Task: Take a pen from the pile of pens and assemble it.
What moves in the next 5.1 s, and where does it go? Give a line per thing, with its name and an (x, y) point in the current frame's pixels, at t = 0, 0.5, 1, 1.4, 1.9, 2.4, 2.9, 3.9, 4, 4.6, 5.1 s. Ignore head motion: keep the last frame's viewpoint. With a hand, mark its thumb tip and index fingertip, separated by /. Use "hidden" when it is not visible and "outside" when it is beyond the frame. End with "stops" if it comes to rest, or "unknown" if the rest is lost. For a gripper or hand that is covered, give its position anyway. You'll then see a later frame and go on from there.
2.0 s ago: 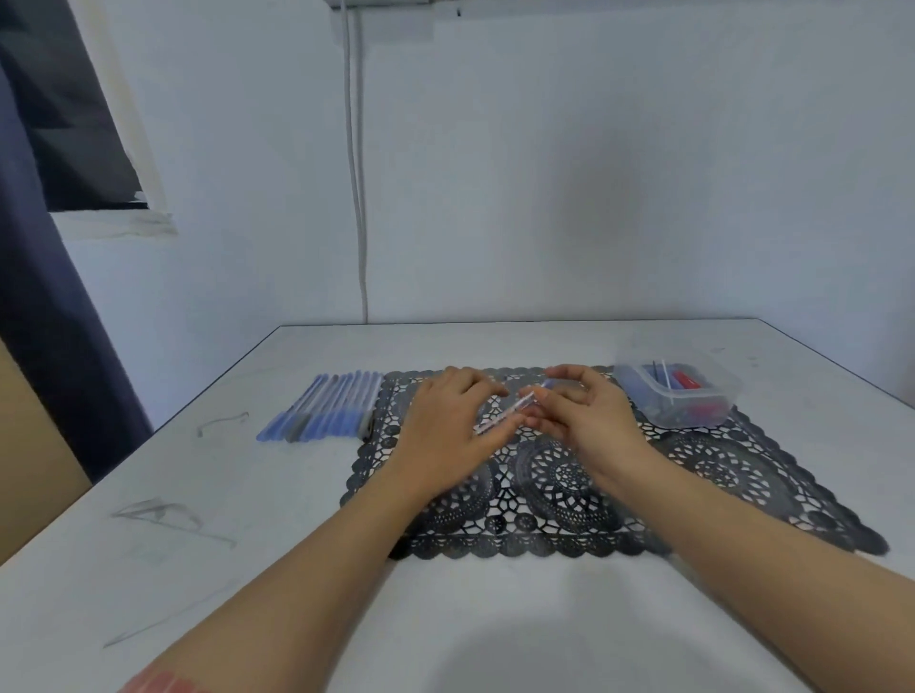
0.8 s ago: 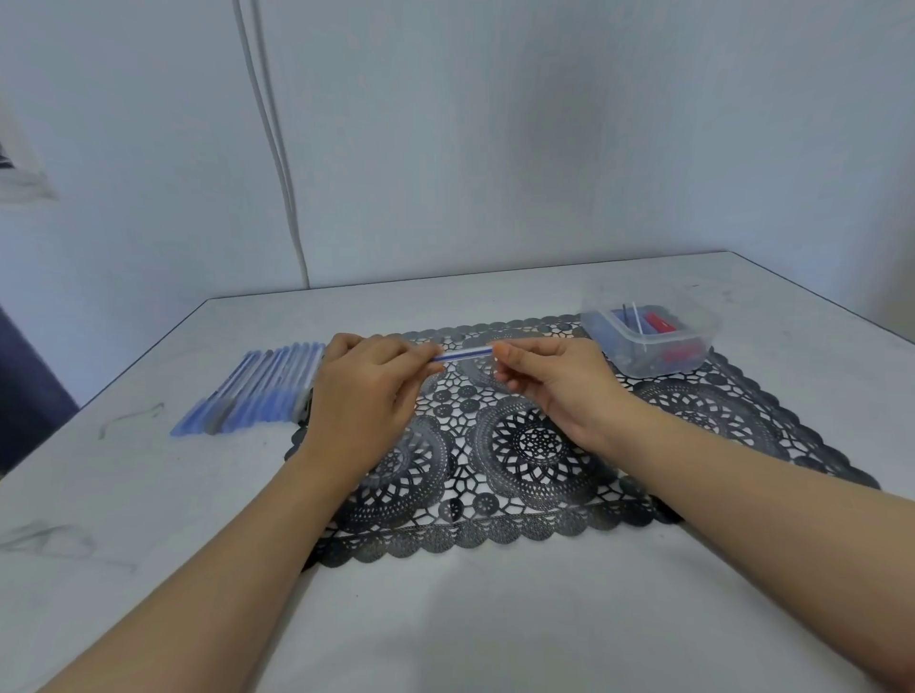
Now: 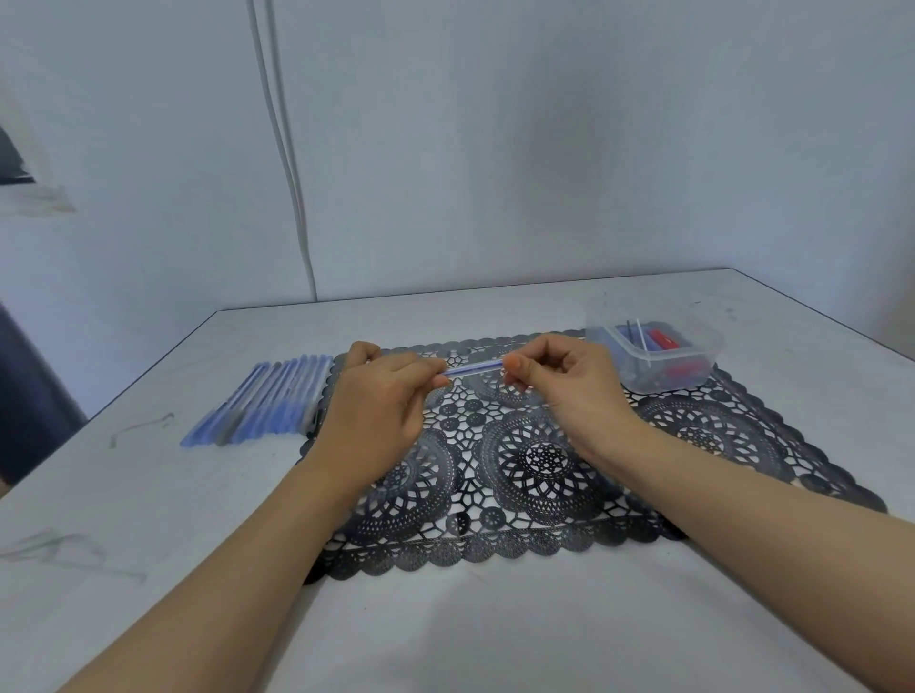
clear pen barrel: (455, 372) (447, 383) (457, 392) (450, 391) (450, 391) (439, 385) (435, 382) stops
blue ink refill: (475, 369) (467, 382) (475, 392) (470, 390) (471, 390) (459, 384) (455, 381) stops
left hand: (446, 376)/(449, 369) (442, 381)/(443, 383) (438, 401)/(445, 395) (442, 380)/(432, 410) (441, 380)/(433, 401) (429, 374)/(421, 396) stops
right hand: (503, 362)/(507, 365) (492, 377)/(489, 378) (510, 406)/(504, 399) (500, 407)/(500, 394) (498, 392)/(481, 366) (482, 396)/(476, 352) (484, 389)/(475, 375) (481, 391)/(474, 369) (482, 390)/(474, 369) (488, 384)/(478, 367) (494, 372)/(479, 366)

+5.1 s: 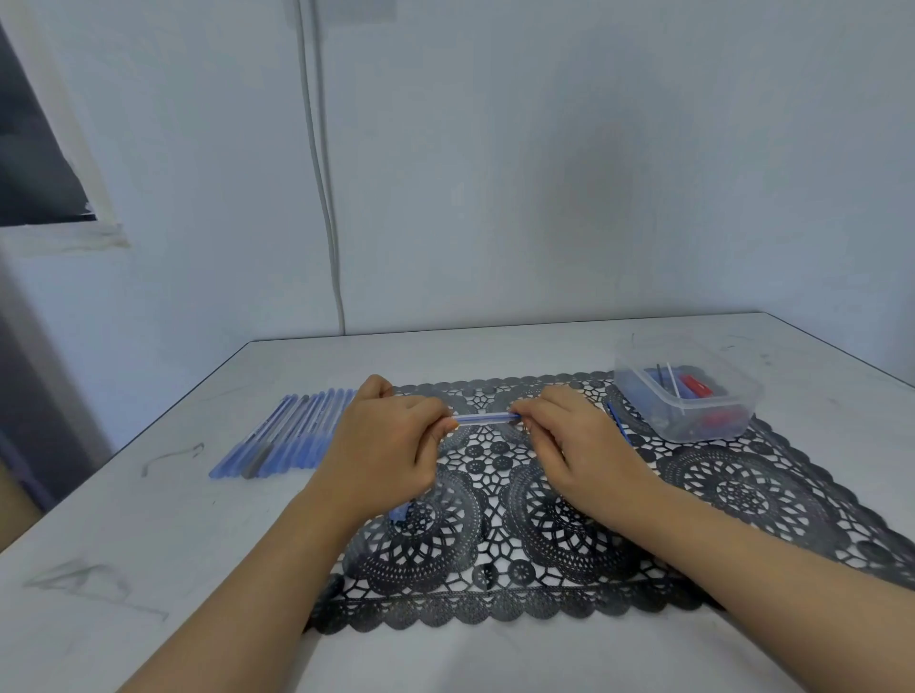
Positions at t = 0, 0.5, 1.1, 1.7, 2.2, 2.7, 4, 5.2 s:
blue ink refill: (482, 419) (479, 413) (478, 401) (479, 403) (484, 410) (493, 421) (624, 470) (635, 475)
small blue pen tip: (515, 417) (516, 410) hidden hidden hidden hidden (536, 457) (536, 457)
right hand: (525, 417)/(508, 409) (525, 405)/(502, 386) (530, 430)/(517, 434) (531, 433)/(512, 422) (537, 427)/(499, 375) (512, 436)/(499, 403) (590, 425)/(575, 440) (675, 374)/(667, 376)

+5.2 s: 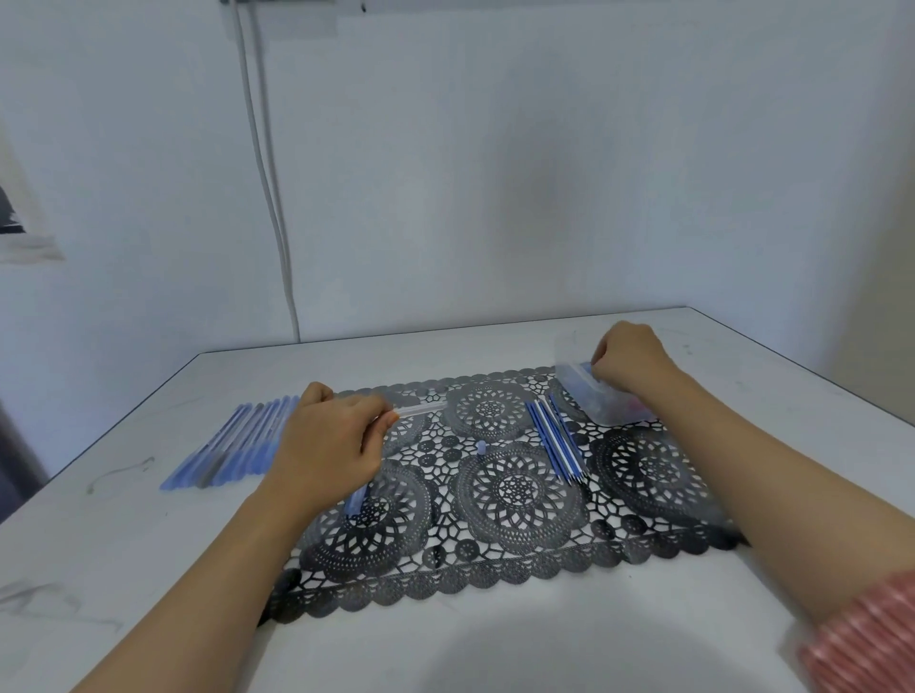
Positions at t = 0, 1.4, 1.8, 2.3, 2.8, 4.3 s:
black ink refill: hidden (546, 307) (482, 366) hidden hidden (480, 386)
right hand: (606, 365)/(600, 367) (558, 316)/(528, 310) (481, 372)/(483, 365) (504, 380)/(447, 374) (500, 381)/(443, 376) (452, 390)/(485, 376)

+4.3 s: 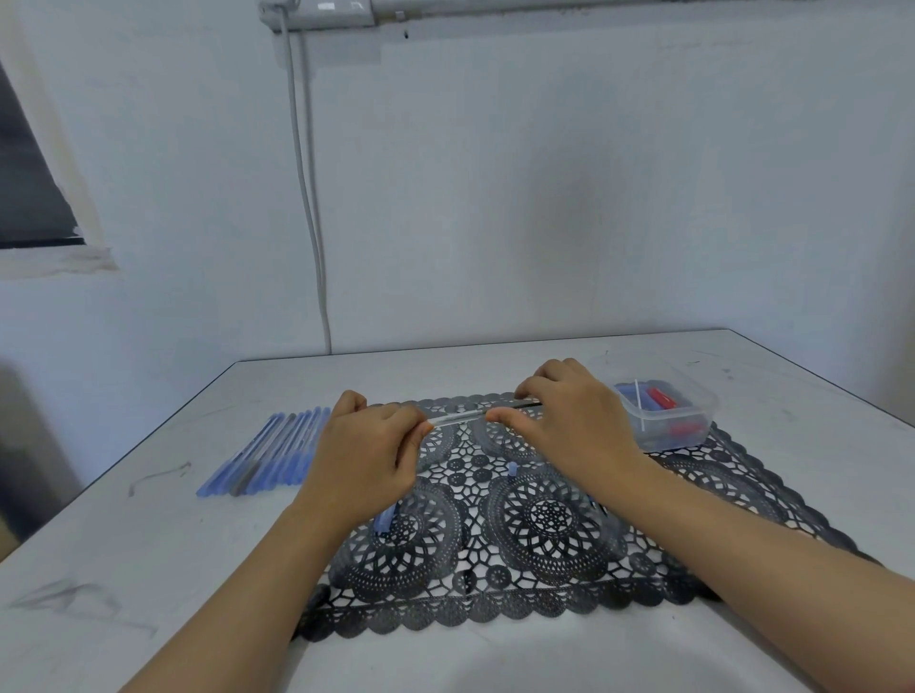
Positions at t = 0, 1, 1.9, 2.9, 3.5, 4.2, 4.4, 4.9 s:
small blue pen tip: (513, 469) (513, 469) (509, 461) (492, 420) (491, 416) (493, 417) (472, 405) (429, 380)
black ink refill: (513, 406) (473, 423) (462, 425) (463, 423) (464, 420) (467, 421) (464, 422) (473, 421)
left hand: (426, 419)/(422, 431) (434, 425)/(429, 436) (430, 425)/(423, 440) (432, 424)/(428, 437) (434, 422)/(432, 431) (438, 422)/(433, 434) (436, 421)/(432, 434) (450, 414)/(437, 412)
right hand: (485, 409)/(518, 396) (503, 417)/(464, 409) (507, 454)/(493, 450) (491, 417)/(485, 419) (488, 399)/(495, 437) (488, 400)/(501, 436) (485, 409)/(492, 427) (490, 403)/(515, 432)

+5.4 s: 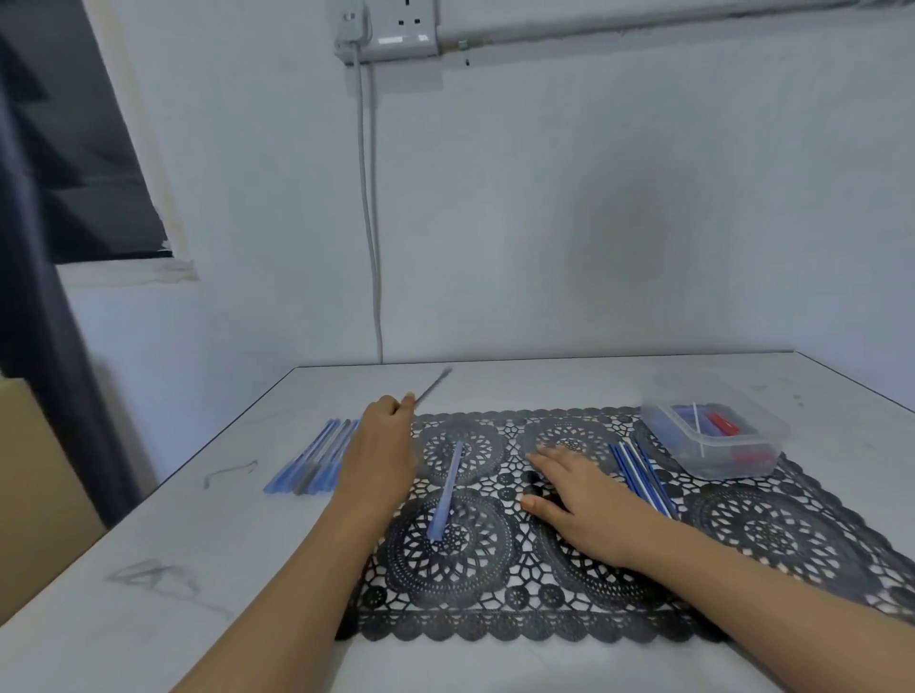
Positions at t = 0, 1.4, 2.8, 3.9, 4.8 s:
clear pen barrel: (416, 402) (394, 446) stops
small blue pen tip: (448, 372) (405, 418) hidden hidden hidden
translucent blue pen: (448, 492) (453, 477) (509, 452) (510, 466) (511, 465)
small blue pen tip: (460, 446) (460, 443) (541, 448) hidden (549, 460)
left hand: (399, 428)/(406, 380) (468, 467)/(438, 485) (517, 447)/(503, 453) (509, 455)/(490, 475) (508, 454)/(498, 471)
right hand: (519, 495)/(522, 446) (518, 496)/(518, 449) (550, 453)/(545, 446) (551, 476)/(545, 463) (542, 474)/(535, 454)

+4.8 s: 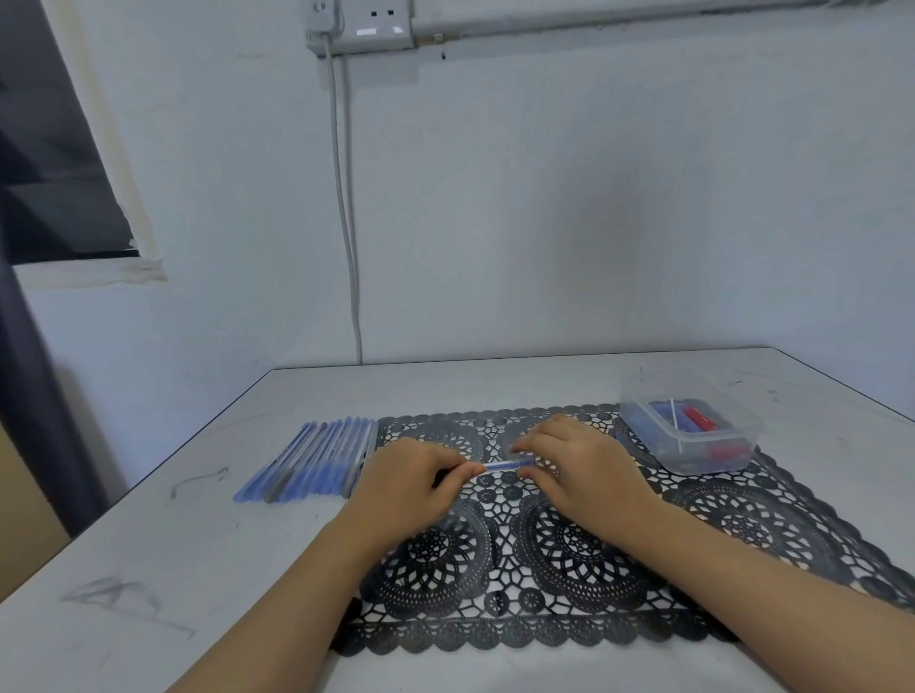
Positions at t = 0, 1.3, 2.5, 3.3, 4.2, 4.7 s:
translucent blue pen: (489, 467) (471, 439) (451, 422) (452, 424) (460, 429) (464, 432)
small blue pen tip: (528, 462) (518, 438) hidden hidden (545, 486) hidden
left hand: (485, 457)/(476, 473) (469, 441)/(464, 436) (446, 428)/(440, 427) (449, 429)/(444, 428) (456, 433)/(451, 434) (457, 435)/(452, 436)
right hand: (521, 475)/(514, 455) (527, 442)/(512, 426) (525, 441)/(527, 445) (523, 475)/(524, 475) (536, 441)/(520, 408) (522, 456)/(497, 414)

